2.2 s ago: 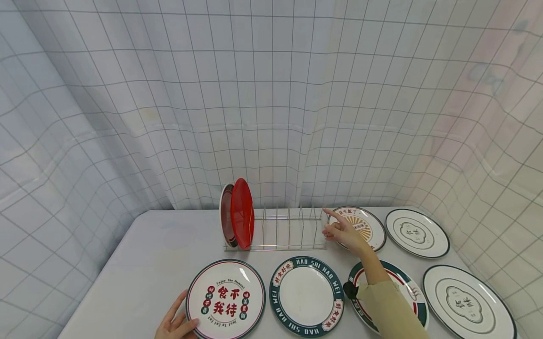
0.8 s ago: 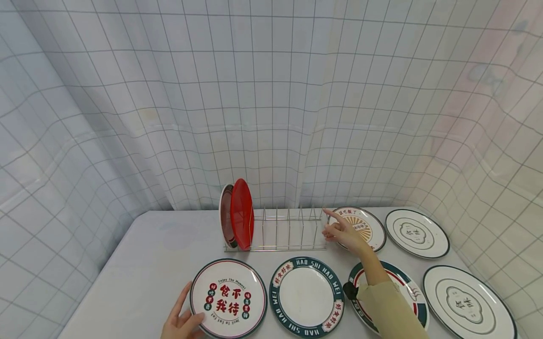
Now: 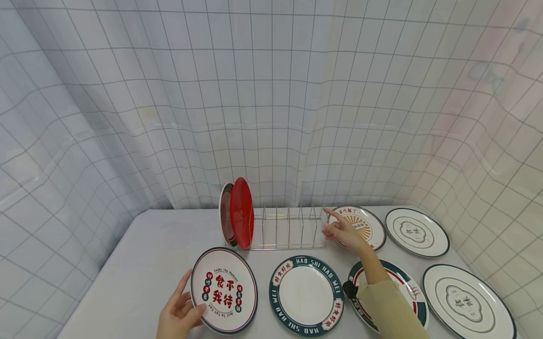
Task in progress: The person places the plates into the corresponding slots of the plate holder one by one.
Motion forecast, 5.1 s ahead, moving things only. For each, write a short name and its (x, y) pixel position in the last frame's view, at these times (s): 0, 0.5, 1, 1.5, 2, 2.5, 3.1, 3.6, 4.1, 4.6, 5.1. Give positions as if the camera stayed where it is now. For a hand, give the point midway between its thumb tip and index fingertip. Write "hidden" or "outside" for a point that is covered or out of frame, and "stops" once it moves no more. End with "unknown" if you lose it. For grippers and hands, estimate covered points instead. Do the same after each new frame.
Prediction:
white plate with red Chinese characters: (224, 290) (227, 288) (230, 290) (234, 289) (236, 274) (239, 266) (241, 262) (241, 253) (240, 247) (240, 243) (242, 239)
left hand: (192, 286) (196, 281) (198, 281) (200, 276) (202, 260) (206, 249) (209, 244) (207, 238) (212, 232) (213, 229) (218, 224)

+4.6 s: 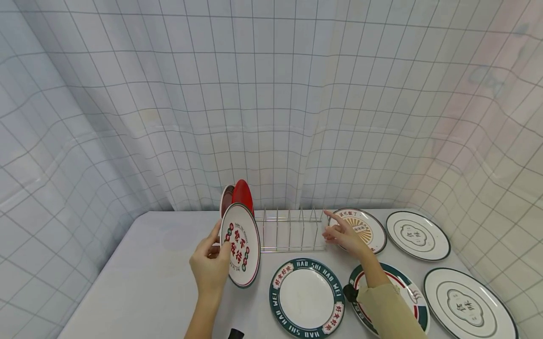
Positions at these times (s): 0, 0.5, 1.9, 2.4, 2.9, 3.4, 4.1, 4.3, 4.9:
white plate with red Chinese characters: (241, 245) (243, 241) (252, 228) (254, 221) (258, 217) stops
left hand: (214, 231) (218, 226) (232, 212) (235, 208) (240, 211) (240, 213) stops

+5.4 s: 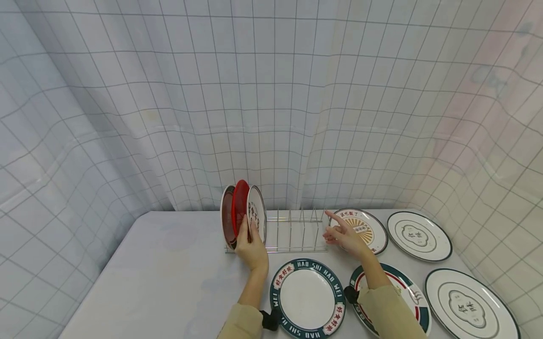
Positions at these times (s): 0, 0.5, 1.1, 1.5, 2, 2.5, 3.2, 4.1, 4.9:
left hand: (241, 218) (242, 220) (234, 245) (233, 264) (239, 275) (254, 288) (266, 294) (267, 293) (271, 288)

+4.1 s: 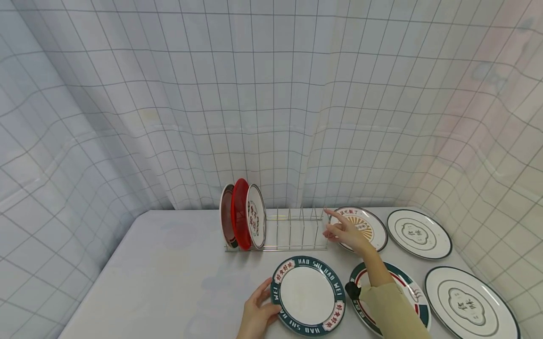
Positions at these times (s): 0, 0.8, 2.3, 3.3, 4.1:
white plate with teal lettered rim: (308, 296) (308, 293) (298, 289) (277, 275) (266, 267)
left hand: (268, 292) (271, 287) (268, 273) (249, 264) (240, 258)

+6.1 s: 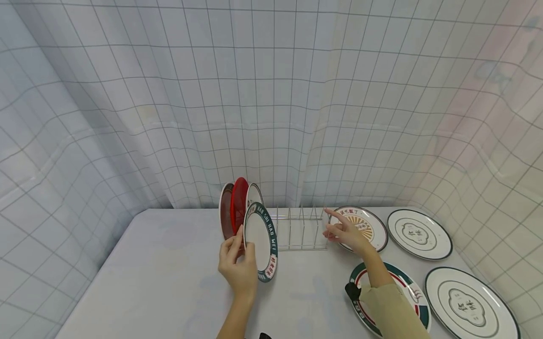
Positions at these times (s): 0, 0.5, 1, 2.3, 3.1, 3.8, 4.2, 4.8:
white plate with teal lettered rim: (260, 242) (263, 231) (267, 225) (271, 216) stops
left hand: (235, 235) (241, 224) (249, 219) (255, 210) (258, 211) (257, 216) (257, 217) (258, 221)

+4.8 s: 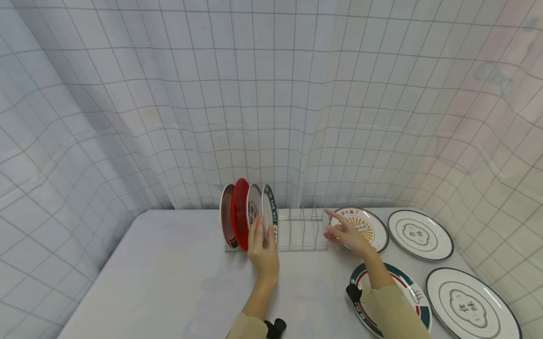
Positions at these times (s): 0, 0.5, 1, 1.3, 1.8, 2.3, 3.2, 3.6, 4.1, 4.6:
left hand: (258, 221) (251, 226) (212, 220) (199, 214) (208, 217) (209, 218) (212, 220) (213, 223) stops

